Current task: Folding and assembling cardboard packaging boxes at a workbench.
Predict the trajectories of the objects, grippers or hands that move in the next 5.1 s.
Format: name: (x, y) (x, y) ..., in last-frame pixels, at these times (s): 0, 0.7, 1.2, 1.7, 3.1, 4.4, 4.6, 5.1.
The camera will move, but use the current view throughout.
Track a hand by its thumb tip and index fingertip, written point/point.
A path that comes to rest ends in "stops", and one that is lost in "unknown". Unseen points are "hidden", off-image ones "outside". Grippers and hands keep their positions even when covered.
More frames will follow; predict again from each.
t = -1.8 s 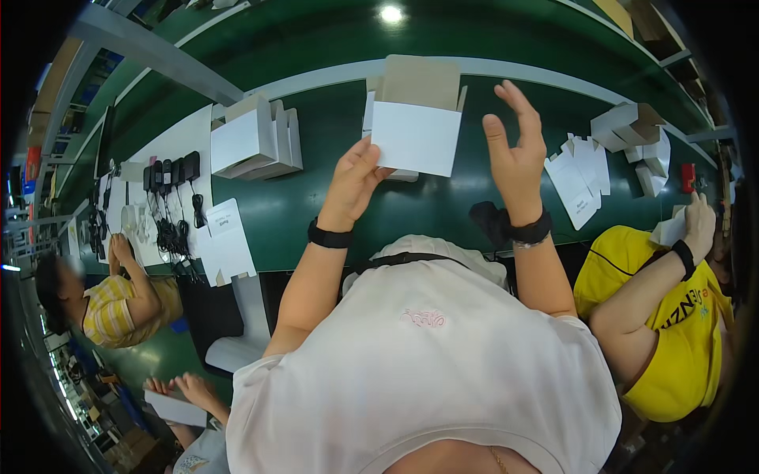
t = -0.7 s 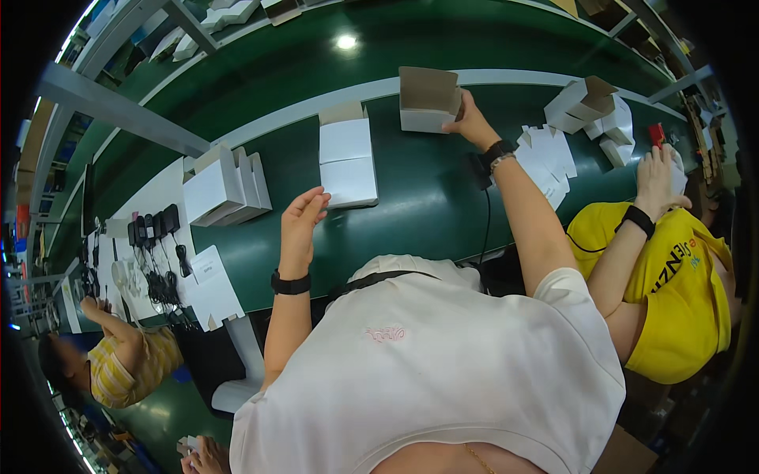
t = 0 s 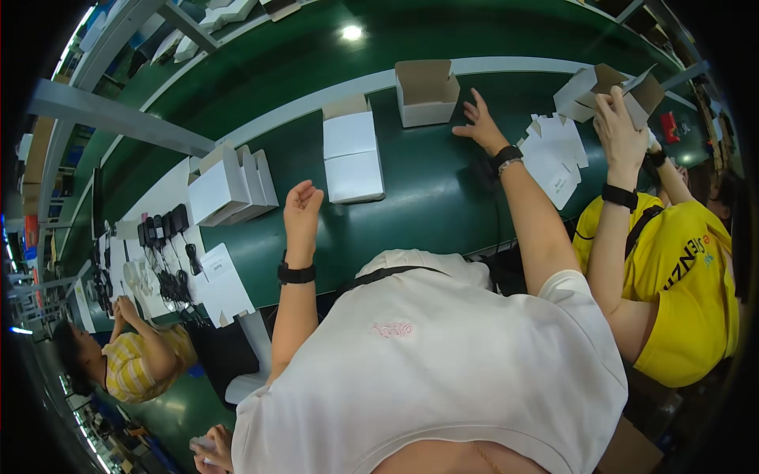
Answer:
white cardboard box: (427, 97) (373, 50) (353, 84) (364, 89) (402, 130) (356, 116) (356, 116) (355, 110)
nested pair of white boxes: (351, 154) (351, 154) (351, 154) (362, 160) (417, 195) (372, 158) (372, 158) (370, 172)
left hand: (318, 191)/(311, 181) (363, 202)/(314, 177) (329, 129)/(308, 124) (339, 118)/(327, 113) (395, 143)/(377, 143) (603, 209)/(643, 169) (574, 451)/(629, 452) (367, 224)/(353, 167)
right hand: (454, 130)/(474, 89) (388, 59)/(404, 43) (362, 84)/(374, 83) (373, 93)/(385, 82) (414, 129)/(416, 117) (428, 164)/(441, 144) (389, 128)/(389, 95) (356, 114)/(350, 88)

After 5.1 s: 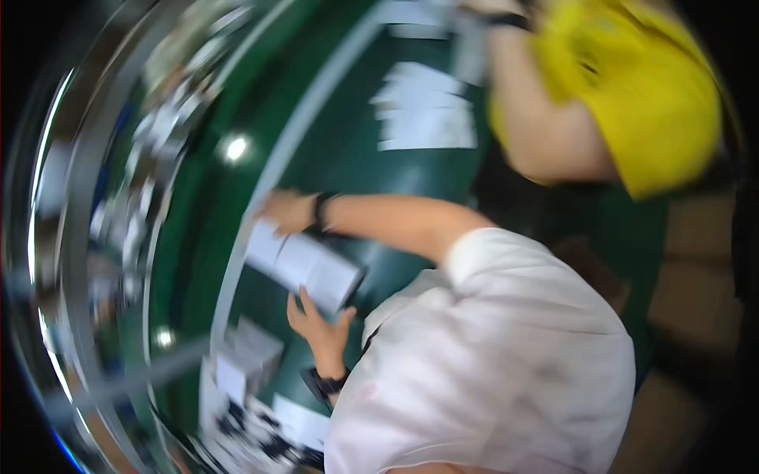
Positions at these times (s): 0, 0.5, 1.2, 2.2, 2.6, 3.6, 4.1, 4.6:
white cardboard box: (266, 245) (258, 261) (259, 248) stops
white folding carton blank: hidden hidden (408, 112) (411, 149) (406, 151) (296, 250) (297, 276) (305, 301)
nested pair of white boxes: (318, 273) (283, 282) (295, 279) stops
left hand: (348, 310)/(299, 287) (353, 293)/(331, 272) (329, 334)/(289, 330) (330, 314)/(296, 309) outside (273, 283)/(242, 281) (306, 299)/(293, 294) (326, 364)/(287, 283)
right hand: (274, 240)/(253, 227) (251, 254)/(245, 244) (382, 126)/(366, 106) (401, 121)/(390, 109) (395, 127)/(390, 118) (323, 173)/(313, 137) (304, 263)/(291, 238) (293, 275)/(290, 255)

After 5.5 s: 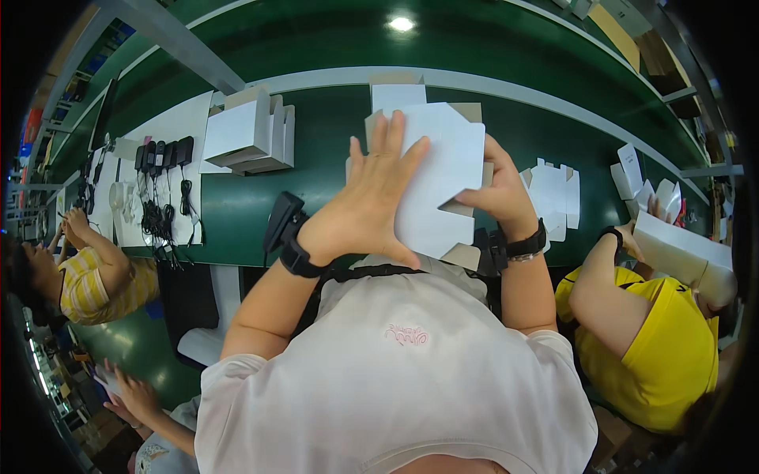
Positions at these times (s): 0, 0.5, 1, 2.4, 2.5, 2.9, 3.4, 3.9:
white folding carton blank: (429, 178) (437, 197) (422, 155) (404, 167) (407, 168) (404, 159) (402, 163) (408, 185)
left hand: (417, 254)/(422, 134) (421, 217)/(413, 123) (390, 149)/(381, 139) (382, 156)/(370, 143) (382, 156)/(369, 146) (385, 158)/(350, 129) (388, 181)/(359, 126) (387, 176)/(374, 143)
right hand: (454, 194)/(446, 135) (461, 166)/(445, 148) (465, 173)/(489, 142) (447, 149)/(446, 149) (445, 147)/(453, 152) (453, 151)/(461, 128) (450, 157)/(447, 116) (449, 152)/(433, 151)

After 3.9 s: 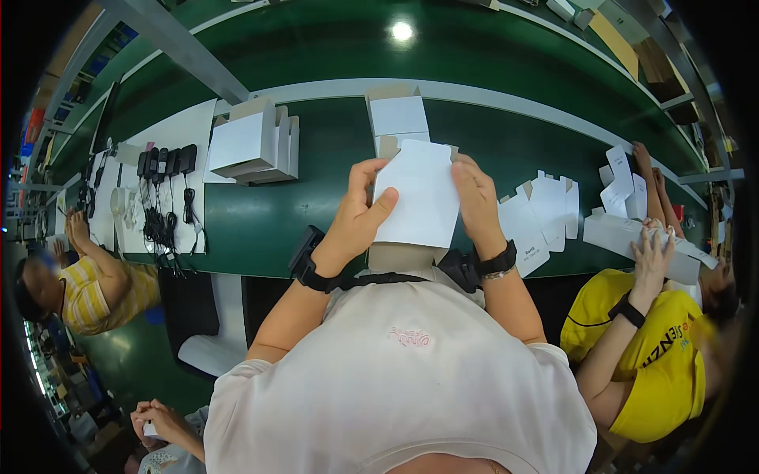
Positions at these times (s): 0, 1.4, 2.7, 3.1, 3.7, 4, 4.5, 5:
white folding carton blank: (415, 199) (413, 200) (412, 206) (418, 211) (418, 228) (430, 232) (436, 234) (430, 216)
left hand: (396, 191)/(381, 157) (394, 188)/(377, 159) (383, 169)/(393, 170) (401, 195)/(399, 197) (407, 205)/(401, 192) (433, 241)/(413, 208) (442, 265)/(413, 197) (424, 239)/(402, 201)
right hand: (456, 167)/(439, 166) (440, 181)/(448, 176) (437, 188)/(428, 184) (449, 177)/(429, 181) (444, 205)/(429, 198) (442, 228)/(441, 212) (456, 244)/(457, 221) (454, 240)/(443, 224)

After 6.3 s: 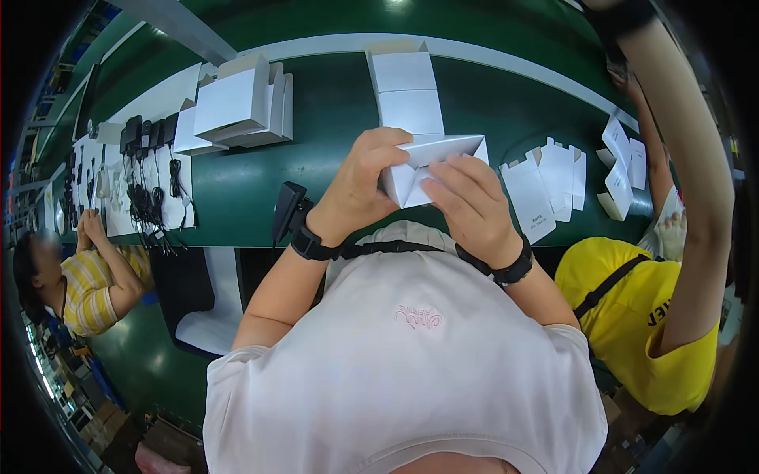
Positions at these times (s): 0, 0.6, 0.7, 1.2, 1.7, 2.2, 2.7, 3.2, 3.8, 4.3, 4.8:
white folding carton blank: (432, 168) (427, 165) (426, 162) (400, 137) (432, 150) (454, 149) (446, 143) (444, 138) (440, 148) (446, 155) (445, 155)
left hand: (418, 187)/(405, 155) (409, 189)/(410, 178) (411, 193)/(413, 184) (408, 191)/(364, 139) (419, 179)/(378, 141) (459, 200)/(421, 117) (467, 208)/(417, 104) (455, 205)/(420, 140) (441, 222)/(409, 174) (434, 222)/(412, 194) (425, 207)/(424, 186)
right hand: (439, 195)/(431, 182) (458, 164)/(463, 116) (452, 162)/(456, 113) (446, 162)/(467, 104) (472, 153)/(447, 129) (491, 135)/(448, 122) (489, 156)/(448, 126) (470, 165)/(442, 130) (468, 172)/(439, 137) (474, 175)/(445, 141) unknown

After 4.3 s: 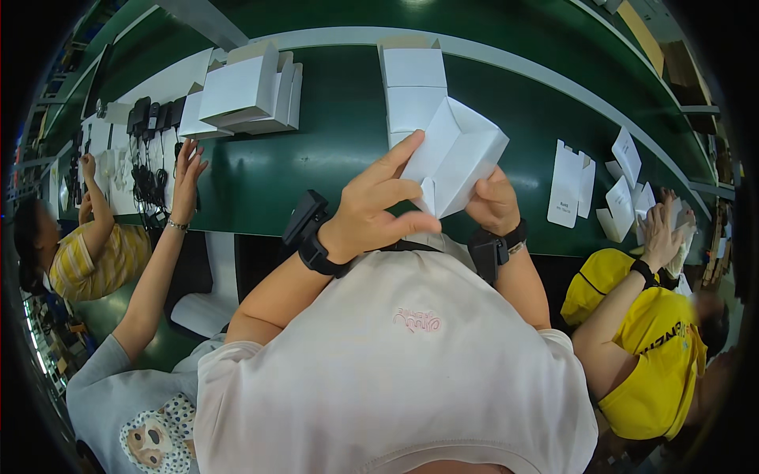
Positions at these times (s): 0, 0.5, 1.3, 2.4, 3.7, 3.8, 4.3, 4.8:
white folding carton blank: (455, 156) (455, 156) (455, 161) (463, 167) (454, 168) (456, 161) (451, 151) (470, 150)
left hand: (438, 225)/(418, 194) (430, 208)/(430, 187) (433, 221)/(414, 155) (416, 217)/(431, 189) (425, 228)/(416, 185) (426, 220)/(412, 166) (443, 201)/(413, 116) (461, 200)/(430, 128)

